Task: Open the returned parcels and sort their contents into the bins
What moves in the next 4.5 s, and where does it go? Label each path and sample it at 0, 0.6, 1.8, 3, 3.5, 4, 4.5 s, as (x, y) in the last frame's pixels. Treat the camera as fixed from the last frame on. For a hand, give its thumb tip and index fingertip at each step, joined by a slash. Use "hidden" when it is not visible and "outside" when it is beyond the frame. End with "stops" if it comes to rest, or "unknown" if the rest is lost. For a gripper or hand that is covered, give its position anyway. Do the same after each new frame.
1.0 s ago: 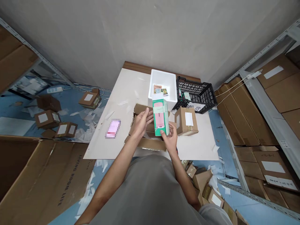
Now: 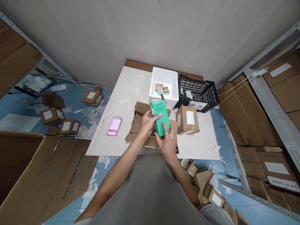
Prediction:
green and pink product box: (160, 117) (160, 120) (166, 119) (190, 80) (182, 88) (184, 93) (184, 93)
left hand: (163, 114)/(158, 110) (156, 112)/(160, 113) (162, 120)/(159, 115) unknown
right hand: (155, 133)/(162, 123) (166, 132)/(165, 125) (167, 130)/(171, 124) (192, 83)/(192, 83) (183, 89)/(183, 90) (187, 113)/(186, 112) (175, 133)/(171, 132)

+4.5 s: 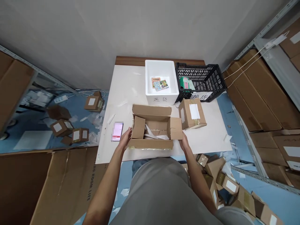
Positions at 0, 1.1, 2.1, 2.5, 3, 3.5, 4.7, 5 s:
open cardboard box with packing paper: (154, 128) (185, 198) outside outside hidden hidden hidden hidden
taped cardboard parcel with white labels: (192, 114) (192, 114) (192, 114) (192, 114) (193, 113) hidden (151, 132) (152, 132)
right hand: (179, 131)/(176, 130) (199, 223)/(203, 204) outside (226, 191)/(223, 182) (197, 122)/(208, 123) unknown

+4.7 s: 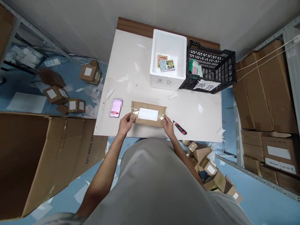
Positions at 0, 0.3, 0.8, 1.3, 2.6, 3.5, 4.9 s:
taped cardboard parcel with white labels: (149, 114) (150, 114) (150, 114) (149, 116) (151, 118) (148, 121) (154, 119)
left hand: (135, 116)/(133, 112) (128, 120)/(130, 117) (131, 119)/(131, 118) (128, 123)/(131, 121) (130, 123)/(133, 120) (130, 119)/(131, 119) (138, 132)/(140, 127)
right hand: (164, 118)/(163, 114) (166, 122)/(167, 120) (161, 125)/(162, 123) (164, 126)/(163, 125) (166, 125)/(165, 123) (162, 125)/(163, 123) (169, 130)/(168, 129)

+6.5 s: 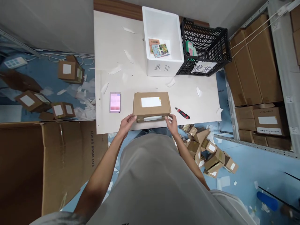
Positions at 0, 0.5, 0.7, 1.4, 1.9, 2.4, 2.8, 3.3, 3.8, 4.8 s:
taped cardboard parcel with white labels: (151, 106) (155, 104) (153, 101) (154, 101) (156, 106) stops
red and black utility knife: (183, 113) (183, 113) (183, 113) (177, 101) (178, 103) (150, 106) (148, 105) (143, 104) (163, 102) (177, 104)
left hand: (138, 116)/(135, 114) (140, 104)/(138, 103) (139, 100)/(137, 100) (142, 101)/(138, 102) (142, 109)/(139, 107) (143, 109)/(143, 105) (144, 109)/(144, 105) (143, 109)/(143, 105) (141, 109)/(142, 104) (156, 107)/(152, 99)
right hand: (166, 116)/(167, 115) (169, 103)/(169, 100) (175, 105)/(173, 103) (177, 103)/(174, 103) (178, 105)/(175, 103) (151, 108)/(150, 104) (148, 106)/(149, 104) (146, 103)/(148, 105) (165, 102)/(166, 104) (181, 104)/(178, 106)

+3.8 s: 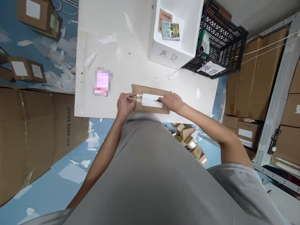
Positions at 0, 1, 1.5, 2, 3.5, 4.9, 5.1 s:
taped cardboard parcel with white labels: (151, 100) (152, 100) (144, 100) (156, 99) (164, 98) stops
red and black utility knife: (161, 99) (176, 104) (169, 108) hidden (154, 104) (185, 107) (184, 108)
left hand: (134, 100)/(135, 94) (152, 102)/(149, 91) (138, 100)/(132, 89) (143, 100)/(135, 88) (153, 91)/(155, 87) (176, 101)/(178, 97) (177, 103)/(178, 99)
right hand: (163, 100)/(163, 101) (178, 105)/(174, 105) (170, 104)/(165, 105) unknown

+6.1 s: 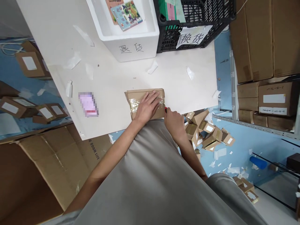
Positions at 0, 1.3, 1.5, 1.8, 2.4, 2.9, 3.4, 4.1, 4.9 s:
taped cardboard parcel with white labels: (145, 104) (124, 110) (132, 107) (138, 108) (136, 109) (137, 108) (138, 108) (132, 108) (134, 108)
red and black utility knife: (166, 110) (153, 107) (159, 106) (158, 107) (129, 111) (128, 110) (160, 103) (159, 108) (155, 105)
left hand: (159, 103)/(162, 100) (114, 117)/(109, 108) (116, 114)/(114, 107) (123, 114)/(121, 109) (122, 115)/(122, 109) (122, 114)/(122, 107) (121, 113)/(120, 108) (113, 115)/(111, 110) (149, 107)/(154, 99)
right hand: (168, 114)/(168, 113) (150, 102)/(149, 103) (156, 105)/(156, 102) (158, 108)/(158, 102) (134, 114)/(129, 110) (130, 111)/(129, 109) (165, 104)/(161, 103) (158, 109)/(155, 105) (156, 108)/(157, 105)

